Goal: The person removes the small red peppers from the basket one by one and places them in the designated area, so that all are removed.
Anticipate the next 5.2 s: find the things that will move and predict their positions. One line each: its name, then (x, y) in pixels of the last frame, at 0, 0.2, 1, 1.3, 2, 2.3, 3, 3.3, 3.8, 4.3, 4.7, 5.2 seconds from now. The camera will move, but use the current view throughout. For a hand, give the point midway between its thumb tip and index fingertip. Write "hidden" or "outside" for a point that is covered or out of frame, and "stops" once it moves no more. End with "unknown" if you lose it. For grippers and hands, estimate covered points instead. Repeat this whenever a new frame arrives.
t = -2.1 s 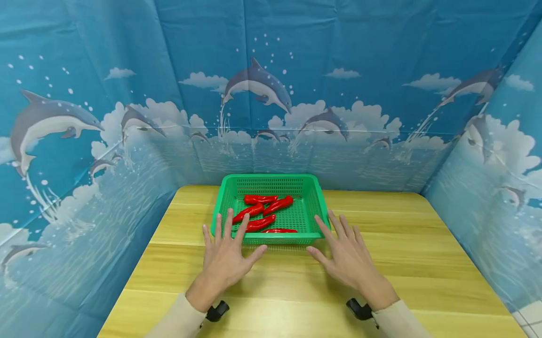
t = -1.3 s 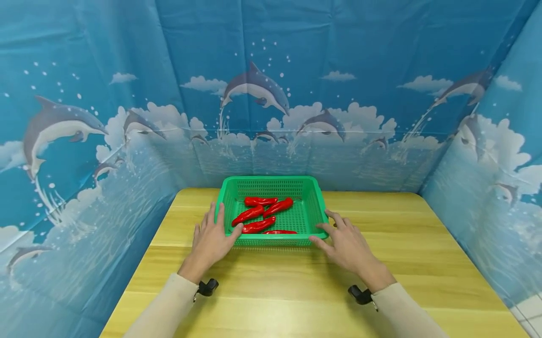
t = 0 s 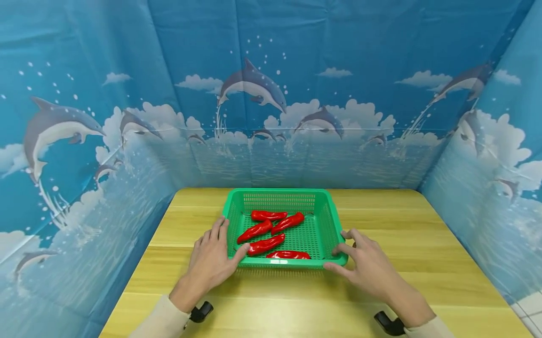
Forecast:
green plastic basket: (281, 228) (283, 232) (289, 240) stops
small red pepper: (289, 223) (289, 223) (289, 223) (289, 223) (289, 223) (289, 223) (289, 235) (288, 236) (291, 237) (294, 240) (296, 238) (296, 234)
right hand: (336, 263) (338, 267) (347, 280) (346, 282) (320, 232) (306, 226) (296, 237) stops

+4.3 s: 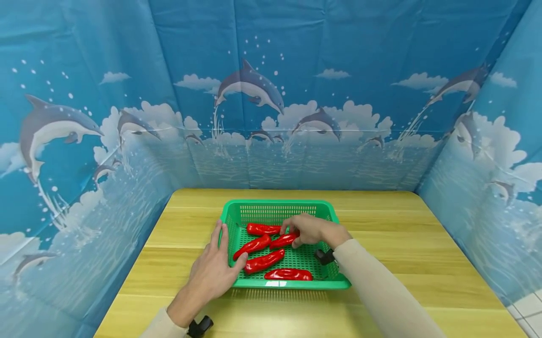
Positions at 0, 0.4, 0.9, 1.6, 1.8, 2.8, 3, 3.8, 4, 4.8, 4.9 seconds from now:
small red pepper: (285, 240) (286, 237) (288, 235) (295, 230) (299, 228) (324, 220) (329, 218) (346, 217) (347, 218) (355, 228) (356, 230)
right hand: (295, 242) (295, 239) (294, 238) (300, 233) (301, 232) (327, 222) (333, 220) (349, 218) (352, 219) (359, 228) (359, 230)

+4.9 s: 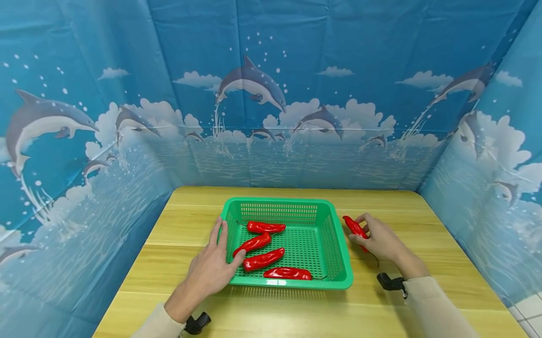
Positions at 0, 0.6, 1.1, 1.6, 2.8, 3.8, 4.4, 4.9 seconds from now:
right hand: (361, 230) (363, 232) (363, 230) (366, 226) (359, 215) (339, 212) (325, 219) (314, 226)

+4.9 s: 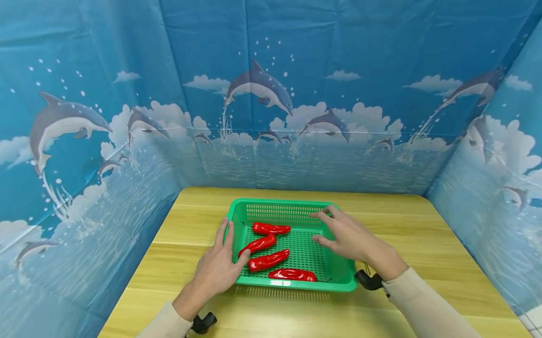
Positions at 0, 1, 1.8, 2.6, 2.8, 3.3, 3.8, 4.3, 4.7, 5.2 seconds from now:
small red pepper: (294, 275) (294, 275) (294, 275) (294, 275) (294, 275) (294, 274) (296, 270) (298, 259) stops
right hand: (319, 228) (308, 241) (302, 256) (298, 266) (298, 269) (299, 272) (304, 267) (306, 260) stops

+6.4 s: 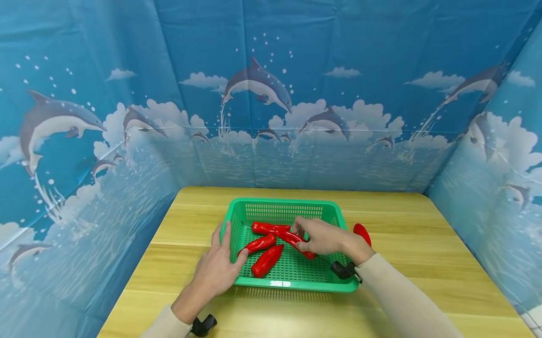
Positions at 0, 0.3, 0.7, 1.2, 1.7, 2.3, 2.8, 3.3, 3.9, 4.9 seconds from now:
small red pepper: (297, 242) (298, 241) (298, 237) (299, 235) (305, 232) (309, 230) (310, 227) (313, 220) (325, 218) (349, 216)
right hand: (303, 242) (304, 240) (304, 238) (306, 236) (312, 232) (314, 228) (310, 217) (316, 220) (326, 221) (350, 220)

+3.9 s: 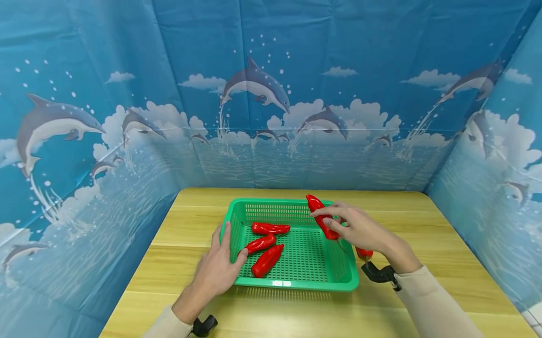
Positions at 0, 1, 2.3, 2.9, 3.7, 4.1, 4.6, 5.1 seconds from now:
small red pepper: (324, 217) (348, 215) (384, 227) (384, 236) (378, 239) stops
right hand: (325, 219) (349, 218) (391, 219) (391, 228) (385, 231) (386, 228) (380, 219) (351, 215)

